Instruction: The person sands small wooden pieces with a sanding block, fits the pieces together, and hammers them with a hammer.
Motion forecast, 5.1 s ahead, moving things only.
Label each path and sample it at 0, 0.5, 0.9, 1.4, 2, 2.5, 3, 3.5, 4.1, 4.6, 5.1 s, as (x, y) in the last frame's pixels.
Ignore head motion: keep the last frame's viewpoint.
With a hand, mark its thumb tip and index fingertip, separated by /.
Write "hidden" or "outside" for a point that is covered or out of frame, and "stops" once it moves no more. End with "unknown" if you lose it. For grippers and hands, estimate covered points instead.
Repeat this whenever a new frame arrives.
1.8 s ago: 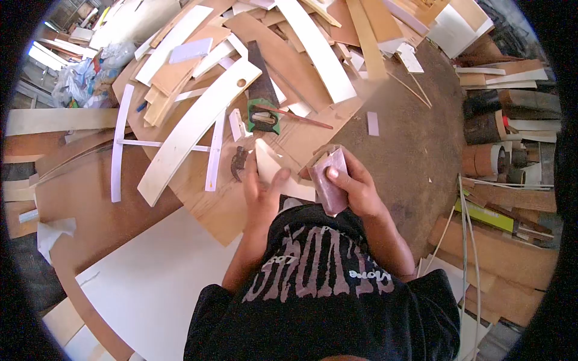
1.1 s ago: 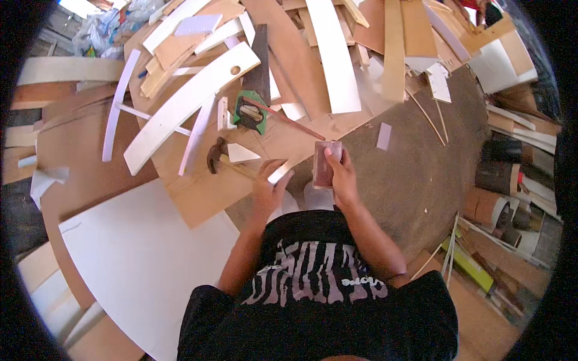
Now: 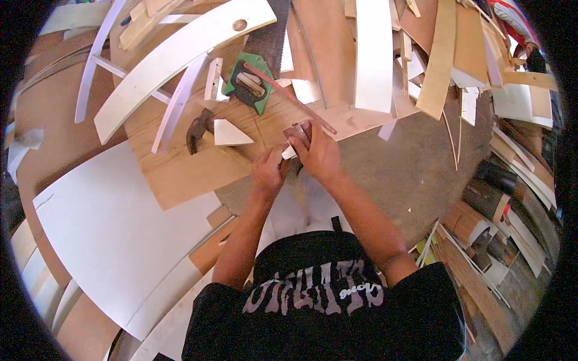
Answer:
reddish-brown sanding block: (300, 134) (307, 127) (305, 132) (299, 132) (305, 128) (306, 125) (313, 121) (315, 118) (309, 128) (315, 122) (325, 125)
left hand: (283, 160)/(284, 145) (282, 158)/(284, 143) (284, 161)/(287, 148) (284, 160)/(288, 145) (284, 161)/(287, 146) (283, 159)/(285, 143) (282, 160)/(287, 145) (284, 159)/(287, 144) (285, 157)/(287, 144) (285, 157)/(287, 145) (275, 158)/(267, 150)
right hand: (292, 139)/(307, 125) (301, 130)/(314, 121) (298, 135)/(313, 129) (293, 136)/(306, 128) (297, 132)/(311, 126) (299, 127)/(314, 122) (307, 126)/(321, 124) (306, 123)/(318, 118) (306, 128)/(318, 124) (307, 125)/(320, 122) (317, 127)/(329, 123)

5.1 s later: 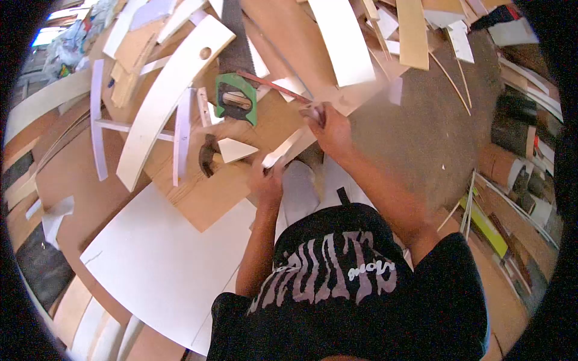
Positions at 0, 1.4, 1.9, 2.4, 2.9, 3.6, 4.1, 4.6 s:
angled pale wooden piece: (287, 149) (193, 269) (188, 270) (223, 222) (260, 190) (201, 178) (185, 142) (188, 142)
reddish-brown sanding block: (314, 114) (283, 114) stops
left hand: (278, 160)/(268, 155) (179, 271)/(176, 257) (172, 276)/(175, 265) (211, 257)/(210, 242) (230, 255)/(227, 246) (186, 161)/(176, 152) (167, 148)/(169, 143) (165, 143)/(174, 141)
right hand: (307, 118)/(319, 110) (204, 262)/(197, 246) (206, 262)/(198, 240) (229, 235)/(230, 215) (262, 205)/(266, 186) (201, 192)/(211, 182) (190, 150)/(194, 143) (191, 146)/(193, 140)

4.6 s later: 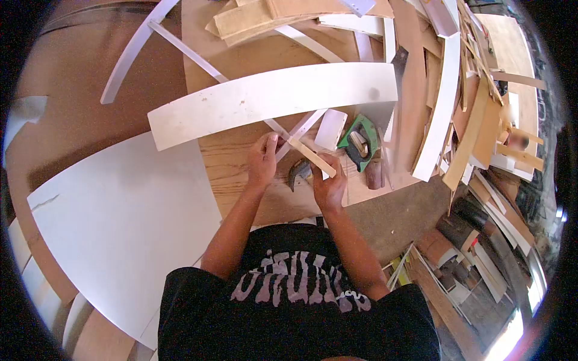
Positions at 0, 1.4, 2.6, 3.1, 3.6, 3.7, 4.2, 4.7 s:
angled pale wooden piece: (312, 156) (319, 186) (326, 275) (377, 271) (414, 226) (421, 220) (442, 200) (467, 185)
left hand: (276, 135)/(281, 137) (280, 179)/(282, 166) (300, 272)/(292, 261) (377, 273)/(375, 261) (418, 225)/(416, 217) (424, 220)/(422, 213) (447, 199)/(444, 193) (470, 183)/(466, 180)
right hand: (315, 163)/(321, 159) (312, 201)/(323, 187) (323, 286)/(333, 274) (376, 276)/(383, 272) (416, 248)/(418, 240) (424, 239)/(427, 233) (461, 212)/(462, 208) (455, 162)/(455, 161)

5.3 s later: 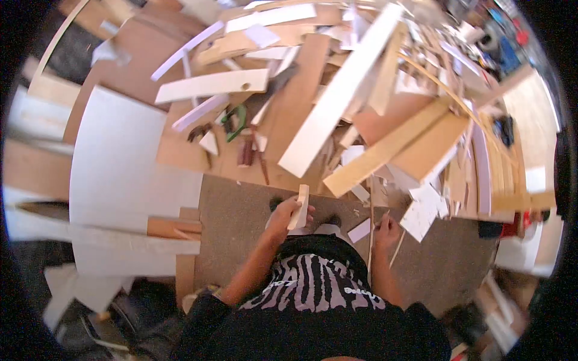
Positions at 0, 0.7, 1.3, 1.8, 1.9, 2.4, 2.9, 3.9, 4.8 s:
angled pale wooden piece: (300, 207) (209, 157) (159, 164) (154, 150) (150, 151) (136, 158) (146, 161) (178, 147) (183, 120)
small metal nail: hidden hidden (159, 98) (134, 97) (133, 101) (143, 149) (162, 163) hidden hidden
left hand: (296, 201)/(308, 200) (202, 149)/(217, 150) (153, 161)/(163, 159) (149, 147)/(158, 146) (146, 148)/(156, 148) (132, 153)/(141, 156) (143, 156)/(152, 161) (174, 141)/(183, 146) (187, 112)/(192, 111)
right hand: (384, 216)/(381, 220) (211, 169)/(215, 170) (158, 105)/(161, 107) (134, 102)/(137, 103) (131, 107)/(135, 109) (141, 153)/(144, 156) (160, 166)/(162, 171) (208, 132)/(214, 131) (182, 116)/(187, 116)

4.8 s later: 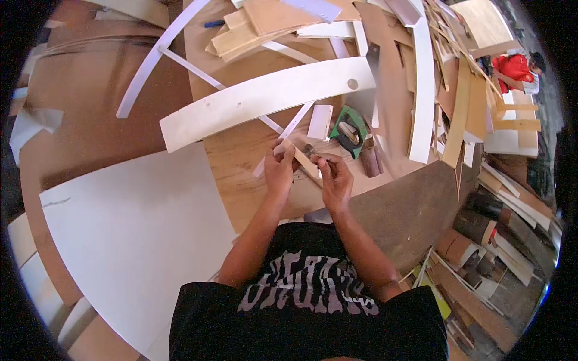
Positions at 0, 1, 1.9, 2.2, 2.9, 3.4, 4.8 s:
angled pale wooden piece: (303, 162) (305, 148) (303, 149) (302, 150) (302, 149) (313, 178) (438, 205)
left hand: (292, 148)/(284, 140) (288, 139)/(281, 135) (286, 137)/(279, 134) (287, 138)/(279, 136) (287, 137)/(277, 135) (305, 163)/(299, 158) (443, 193)/(437, 187)
right hand: (321, 161)/(320, 157) (322, 136)/(317, 135) (316, 131)/(312, 131) (305, 128)/(303, 124) (290, 130)/(286, 124) (323, 142)/(322, 131) (455, 182)/(454, 178)

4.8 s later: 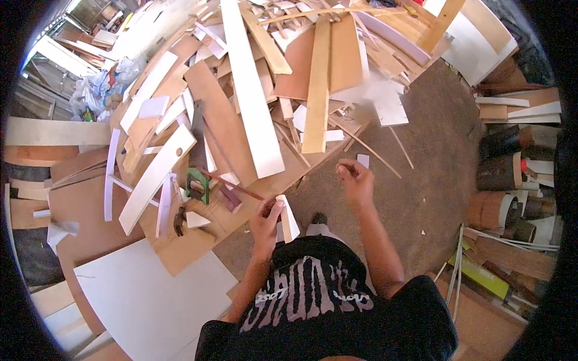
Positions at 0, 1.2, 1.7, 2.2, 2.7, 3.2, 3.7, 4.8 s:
angled pale wooden piece: (287, 218) (351, 150) (372, 140) (369, 144) (364, 148) (360, 152) (362, 153) (228, 284)
left hand: (279, 202)/(278, 197) (339, 137)/(332, 136) (363, 128)/(357, 125) (361, 132)/(355, 130) (356, 135)/(350, 134) (352, 139)/(347, 137) (355, 140)/(350, 136) (215, 281)/(220, 274)
right hand: (341, 169)/(340, 164) (356, 128)/(353, 123) (347, 133)/(350, 122) (355, 122)/(349, 113) (362, 118)/(362, 113) (366, 122)/(361, 113) (361, 117)/(359, 112) (232, 240)/(233, 236)

